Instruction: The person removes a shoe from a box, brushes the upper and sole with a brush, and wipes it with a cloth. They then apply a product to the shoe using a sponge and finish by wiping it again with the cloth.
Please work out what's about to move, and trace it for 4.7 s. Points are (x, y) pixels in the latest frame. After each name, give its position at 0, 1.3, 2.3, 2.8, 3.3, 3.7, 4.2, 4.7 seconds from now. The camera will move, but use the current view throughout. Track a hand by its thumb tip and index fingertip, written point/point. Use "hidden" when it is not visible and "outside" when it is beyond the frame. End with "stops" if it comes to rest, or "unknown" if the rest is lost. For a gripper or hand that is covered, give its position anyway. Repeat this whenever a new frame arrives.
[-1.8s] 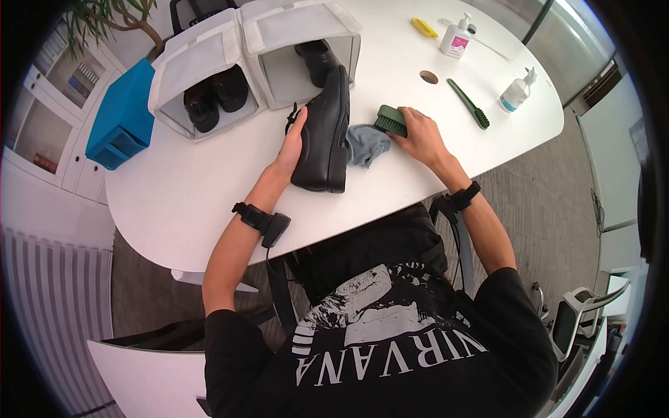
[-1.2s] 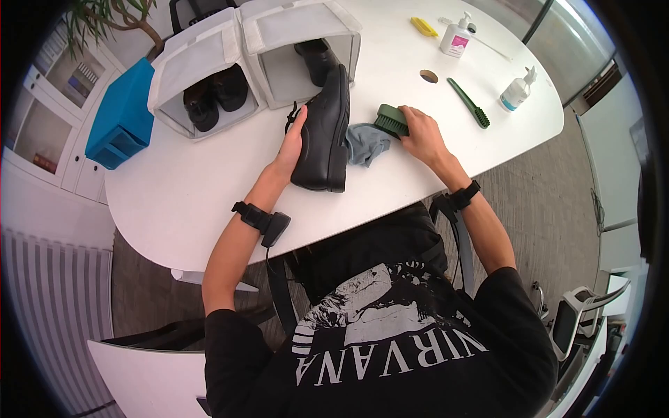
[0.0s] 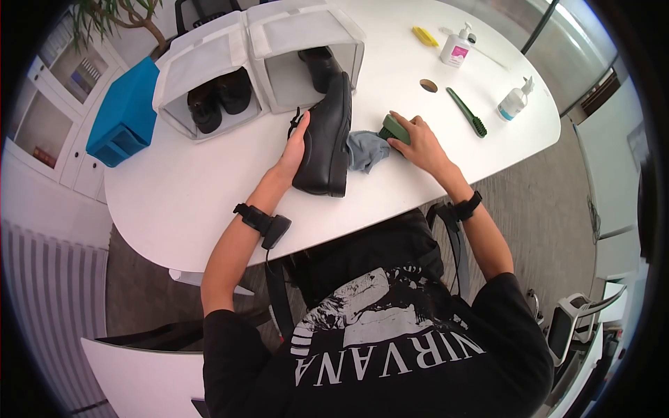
green oval shoe brush: (396, 130) (323, 149) (325, 141) (319, 160) (332, 116) (335, 123) (343, 104) (314, 181)
left hand: (306, 110)/(333, 117) (298, 112)/(327, 121) (298, 112)/(328, 123) (300, 112)/(326, 126) (300, 111)/(332, 120) (300, 109)/(330, 116) (303, 113)/(332, 119) (301, 107)/(333, 131)
right hand: (392, 140)/(394, 113) (346, 156)/(304, 145) (347, 145)/(306, 141) (343, 164)/(297, 167) (350, 119)/(310, 111) (355, 126)/(314, 124) (361, 110)/(323, 99) (334, 186)/(291, 193)

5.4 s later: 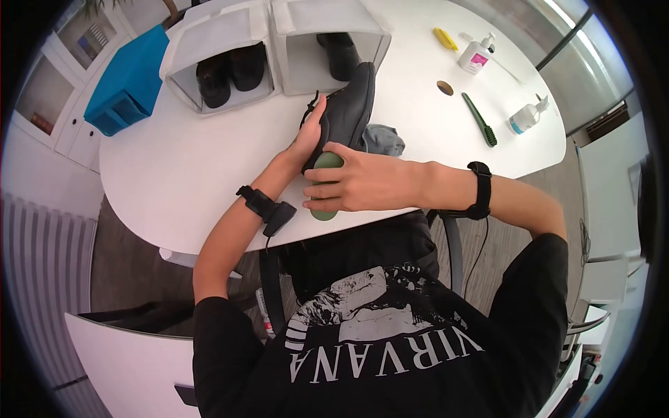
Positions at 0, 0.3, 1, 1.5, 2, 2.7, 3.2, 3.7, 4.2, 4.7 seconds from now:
black leather lace-up shoe: (343, 123) (342, 122) (345, 118) (342, 127) (341, 129) (344, 118) (386, 198) (360, 158) (361, 149) (359, 150)
green oval shoe brush: (326, 185) (330, 171) (329, 162) (338, 141) (358, 108) (441, 98) (499, 133) (395, 130) (403, 153) (407, 163)
left hand: (320, 92)/(351, 108) (323, 94)/(352, 108) (322, 97)/(356, 123) (324, 96)/(356, 119) (318, 94)/(349, 107) (348, 123)/(348, 118) (367, 217)/(331, 202) (340, 195)/(331, 171) (377, 135)/(339, 136) (360, 141)/(340, 141)
right hand: (341, 197)/(308, 200) (346, 182)/(309, 182) (347, 169)/(309, 172) (357, 159)/(315, 153) (372, 128)/(335, 106) (442, 111)/(433, 68) (501, 134)/(499, 103) (391, 135)/(384, 113) (397, 161)/(394, 134) (402, 176)/(396, 146)

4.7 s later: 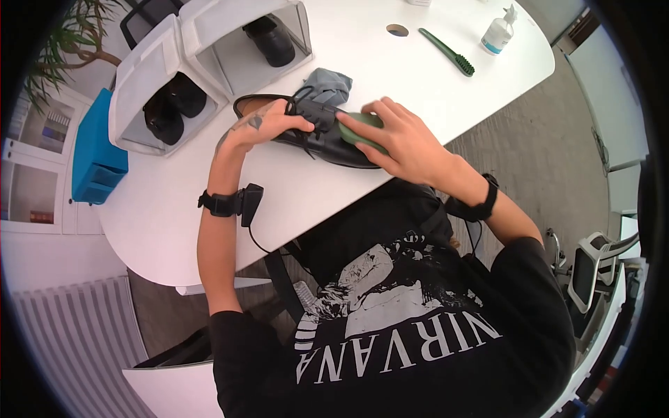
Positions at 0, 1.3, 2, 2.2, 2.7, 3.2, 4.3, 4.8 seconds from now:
green oval shoe brush: (363, 130) (345, 131) (344, 128) (340, 152) (343, 166) (359, 135) (344, 137) (343, 136)
left hand: (311, 122)/(295, 129) (315, 108)/(292, 119) (313, 106)/(290, 121) (311, 107)/(295, 115) (312, 108)/(284, 122) (313, 102)/(277, 121) (302, 116)/(315, 108) (299, 114)/(309, 111)
right hand: (362, 145)/(342, 116) (327, 153)/(339, 119) (330, 156)/(336, 107) (328, 172)/(331, 125) (333, 190)/(334, 150) (347, 154)/(353, 123) (334, 156)/(338, 120) (333, 162)/(333, 109)

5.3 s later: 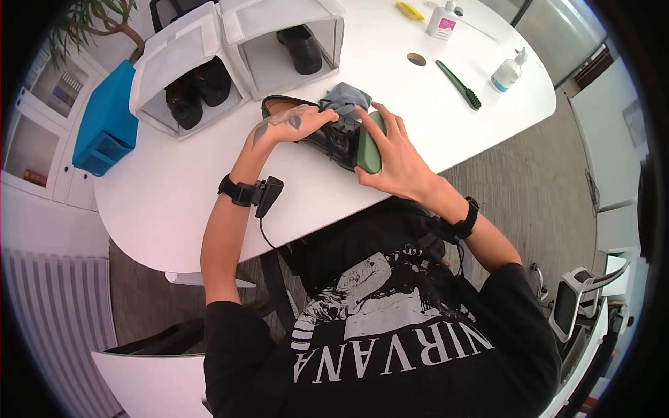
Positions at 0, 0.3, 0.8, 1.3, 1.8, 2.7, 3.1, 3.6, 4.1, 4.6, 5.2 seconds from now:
green oval shoe brush: (369, 143) (366, 138) (363, 149) (363, 147) (384, 132) (404, 135) (401, 171) (377, 126) (364, 148) (357, 158) (369, 150)
left hand: (325, 122)/(333, 120) (330, 121)/(333, 122) (325, 120)/(333, 115) (320, 121)/(329, 119) (333, 117)/(322, 122) (334, 115)/(317, 124) (338, 116)/(317, 123) (330, 117)/(318, 125) (326, 120)/(331, 118) (324, 125)/(334, 122) (332, 118)/(323, 124)
right hand: (358, 172)/(361, 110) (351, 167)/(367, 107) (351, 164)/(366, 109) (347, 174)/(363, 115) (370, 153)/(389, 99) (388, 156)/(411, 107) (390, 190)/(404, 135) (361, 154)/(379, 103) (350, 172)/(370, 108) (345, 185)/(360, 120) (358, 177)/(373, 113)

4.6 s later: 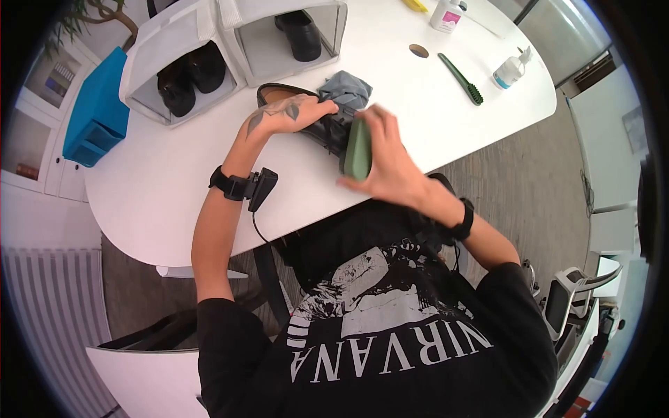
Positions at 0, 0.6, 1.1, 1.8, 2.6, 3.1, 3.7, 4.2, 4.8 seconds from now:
green oval shoe brush: (358, 149) (370, 142) (390, 123) (395, 168) (359, 144) (378, 116) (402, 141) (408, 132) (368, 126)
left hand: (322, 114)/(333, 112) (331, 107)/(321, 113) (331, 110)/(324, 112) (334, 104)/(311, 113) (329, 115)/(328, 110) (333, 109)/(322, 111) (324, 108)/(320, 110) (330, 105)/(312, 113) (328, 108)/(325, 111)
right hand: (343, 177)/(362, 111) (357, 169)/(375, 104) (378, 147)/(396, 90) (384, 194)/(389, 131) (348, 174)/(355, 107) (362, 148)/(381, 88) (388, 168)/(403, 109) (392, 162)/(411, 106) (353, 158)/(369, 95)

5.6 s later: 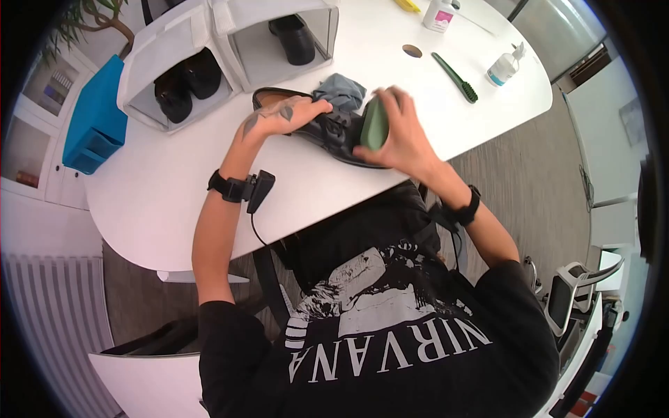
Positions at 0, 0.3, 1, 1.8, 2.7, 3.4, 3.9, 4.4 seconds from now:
black leather lace-up shoe: (326, 129) (327, 129) (327, 128) (322, 127) (340, 143) (324, 157) (325, 163) (327, 162)
green oval shoe brush: (374, 123) (388, 127) (389, 167) (355, 136) (389, 154) (301, 112) (300, 116) (299, 141)
left hand: (324, 109)/(321, 111) (329, 107)/(312, 118) (326, 107)/(306, 118) (323, 117)/(325, 112) (317, 158)/(294, 141) (297, 168)/(307, 155) stops
right hand: (361, 150)/(379, 90) (374, 155)/(393, 95) (379, 195)/(381, 134) (342, 165)/(358, 99) (394, 191)/(370, 115) (318, 141)/(276, 92) (320, 145)/(272, 100) (319, 167)/(268, 120)

